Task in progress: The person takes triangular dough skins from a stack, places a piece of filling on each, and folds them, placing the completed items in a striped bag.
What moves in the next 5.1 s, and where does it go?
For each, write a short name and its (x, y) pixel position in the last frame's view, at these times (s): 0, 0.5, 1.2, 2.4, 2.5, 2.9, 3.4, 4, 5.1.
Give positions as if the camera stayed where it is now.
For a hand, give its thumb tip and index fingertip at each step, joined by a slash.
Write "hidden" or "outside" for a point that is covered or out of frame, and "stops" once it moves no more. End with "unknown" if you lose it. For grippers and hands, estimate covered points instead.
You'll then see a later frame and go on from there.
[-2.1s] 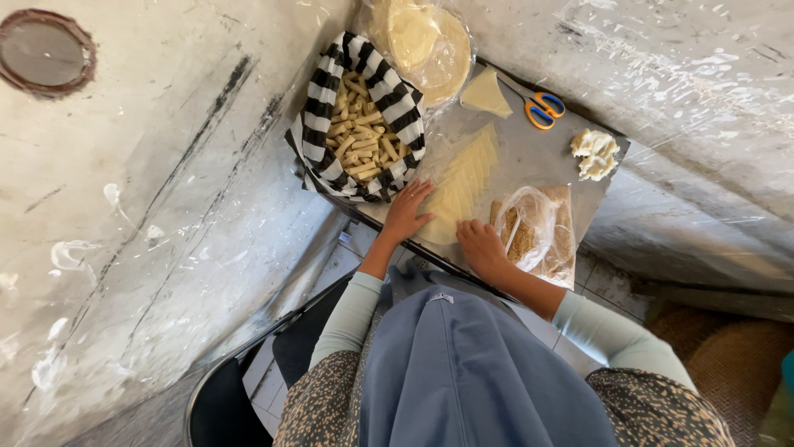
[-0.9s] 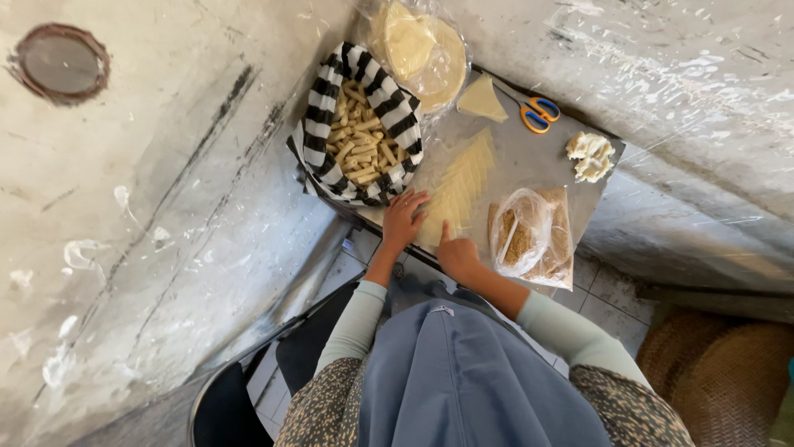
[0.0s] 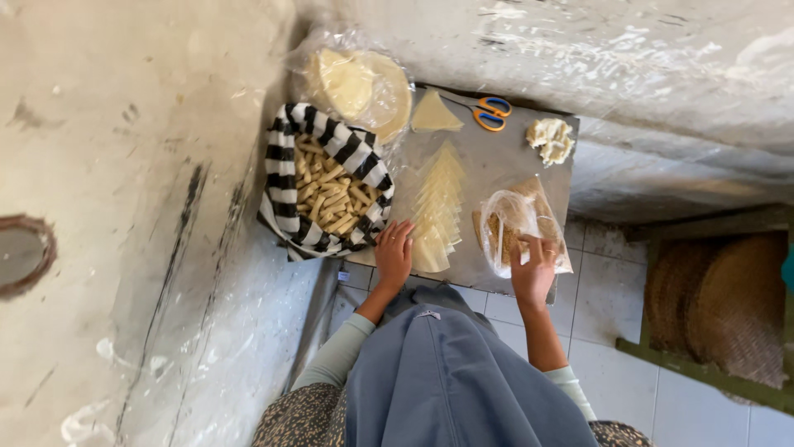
white plastic spoon: (500, 237) (500, 237) (500, 237) (540, 232) (543, 238) (548, 243) (564, 256) (549, 251) (479, 251)
left hand: (410, 239)/(411, 225) (471, 227)/(472, 216) (476, 236)/(474, 219) (406, 256)/(408, 249) (406, 257)/(407, 250) (414, 255)/(408, 240) (426, 253)/(416, 239) stops
right hand: (515, 246)/(522, 238) (538, 262)/(544, 264) (503, 268)/(519, 259) (545, 226)/(541, 226) (547, 231)/(539, 232) (553, 239)/(546, 240) (567, 251)/(558, 250) (555, 248)/(549, 246) (502, 257)/(491, 256)

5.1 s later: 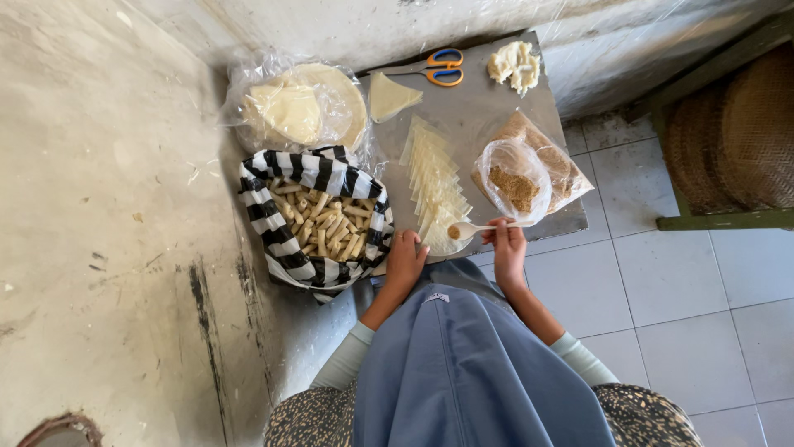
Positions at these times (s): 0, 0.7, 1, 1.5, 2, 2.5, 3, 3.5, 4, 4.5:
white plastic spoon: (478, 228) (479, 247) (532, 196) (540, 192) stops
left hand: (427, 247)/(416, 239) (427, 247)/(420, 236) (426, 249)/(422, 236) (437, 258)/(431, 237) (436, 256)/(435, 246) (437, 255)/(437, 247) (435, 241)/(436, 235) (432, 239)/(431, 236) stops
right hand: (503, 223)/(492, 225) (477, 241)/(470, 238) (534, 195)/(530, 195) (504, 231)/(512, 227) (454, 242)/(461, 231) (451, 245)/(449, 239) (446, 247)/(447, 231) (443, 235)/(446, 231) stops

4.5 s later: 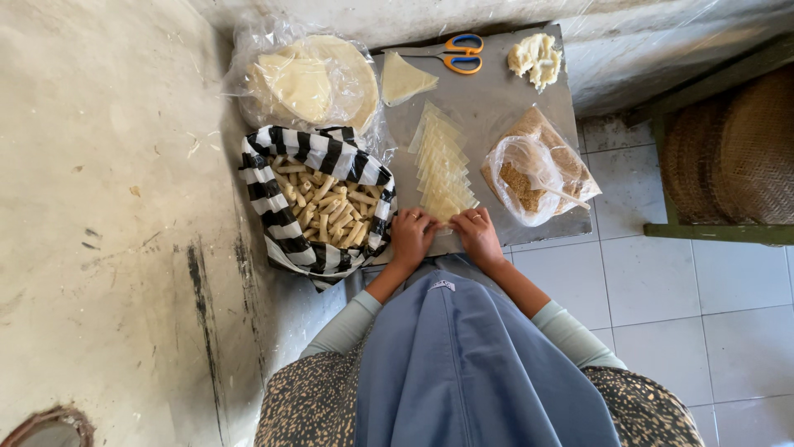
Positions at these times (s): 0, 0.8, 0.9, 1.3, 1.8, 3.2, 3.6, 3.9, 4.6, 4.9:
white plastic spoon: (556, 191) (556, 191) (556, 191) (556, 191) (556, 191) (549, 207) (482, 212) (470, 219) (537, 188) (542, 191)
triangular dough skin: (444, 223) (442, 211) (442, 206) (445, 198) (452, 204) hidden hidden hidden hidden hidden
left hand: (441, 225)/(435, 223) (434, 219)/(428, 197) (433, 221)/(427, 197) (432, 223)/(425, 199) (446, 208)/(446, 198) (428, 222)/(417, 215) (433, 219)/(424, 217) (433, 223)/(424, 212) (441, 233)/(430, 211) (441, 238)/(437, 218)
right hand: (454, 227)/(453, 221) (460, 218)/(452, 189) (459, 204)/(452, 174) (459, 203)/(457, 181) (462, 211)/(467, 196) (571, 209)/(566, 211) (501, 211)/(496, 210) (480, 222)/(478, 219) (546, 188)/(551, 189) (504, 214)/(512, 214)

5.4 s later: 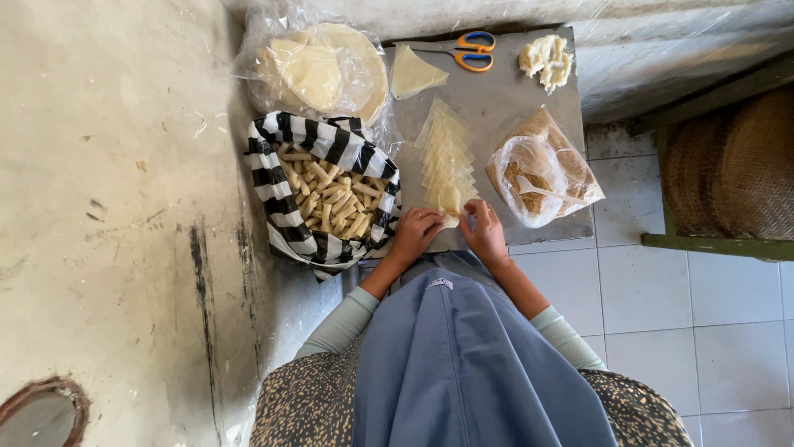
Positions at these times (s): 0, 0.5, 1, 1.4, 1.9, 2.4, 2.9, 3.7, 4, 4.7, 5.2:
white plastic spoon: (547, 192) (547, 192) (547, 192) (547, 192) (547, 192) (547, 192) (547, 192) (548, 197) (555, 200) (566, 208) (477, 209)
triangular dough skin: (450, 212) (446, 212) (447, 215) (446, 210) (444, 214) (444, 214) (445, 196) (435, 184) (335, 192) hidden hidden
left hand: (441, 226)/(441, 222) (442, 217)/(437, 213) (443, 223)/(438, 214) (441, 211)/(434, 210) (440, 214)/(434, 212) (435, 209)/(427, 204) (437, 208)/(433, 191) (429, 188)/(425, 179) (337, 195)/(330, 192) (449, 244)/(450, 218) (425, 218)/(415, 204)
right hand: (460, 217)/(468, 206) (452, 215)/(452, 209) (455, 216)/(455, 210) (453, 209)/(459, 199) (455, 214)/(452, 208) (462, 223)/(451, 212) (462, 199)/(459, 166) (569, 201)/(561, 197) (574, 203)/(566, 198) (596, 212)/(584, 212) (505, 209)/(496, 206)

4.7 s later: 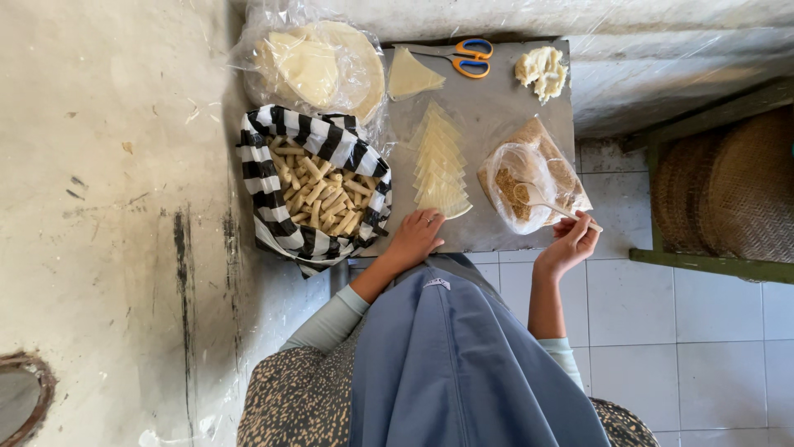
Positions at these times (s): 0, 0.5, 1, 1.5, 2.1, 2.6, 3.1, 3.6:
white plastic spoon: (558, 211) (471, 208) (464, 214) (505, 202) (540, 192) stops
left hand: (442, 242)/(444, 217) (419, 216)/(410, 202) (419, 212)/(413, 208) (423, 219)/(415, 208) (427, 229)/(423, 207) (426, 226)/(428, 214) (428, 223)/(429, 219) (430, 214)/(423, 204)
right hand: (587, 216)/(576, 215) (498, 210)/(490, 207) (488, 220)/(483, 216) (546, 210)/(534, 207) (568, 209)/(594, 211) (455, 218)/(466, 207) (440, 230)/(441, 215) (439, 216)/(442, 199)

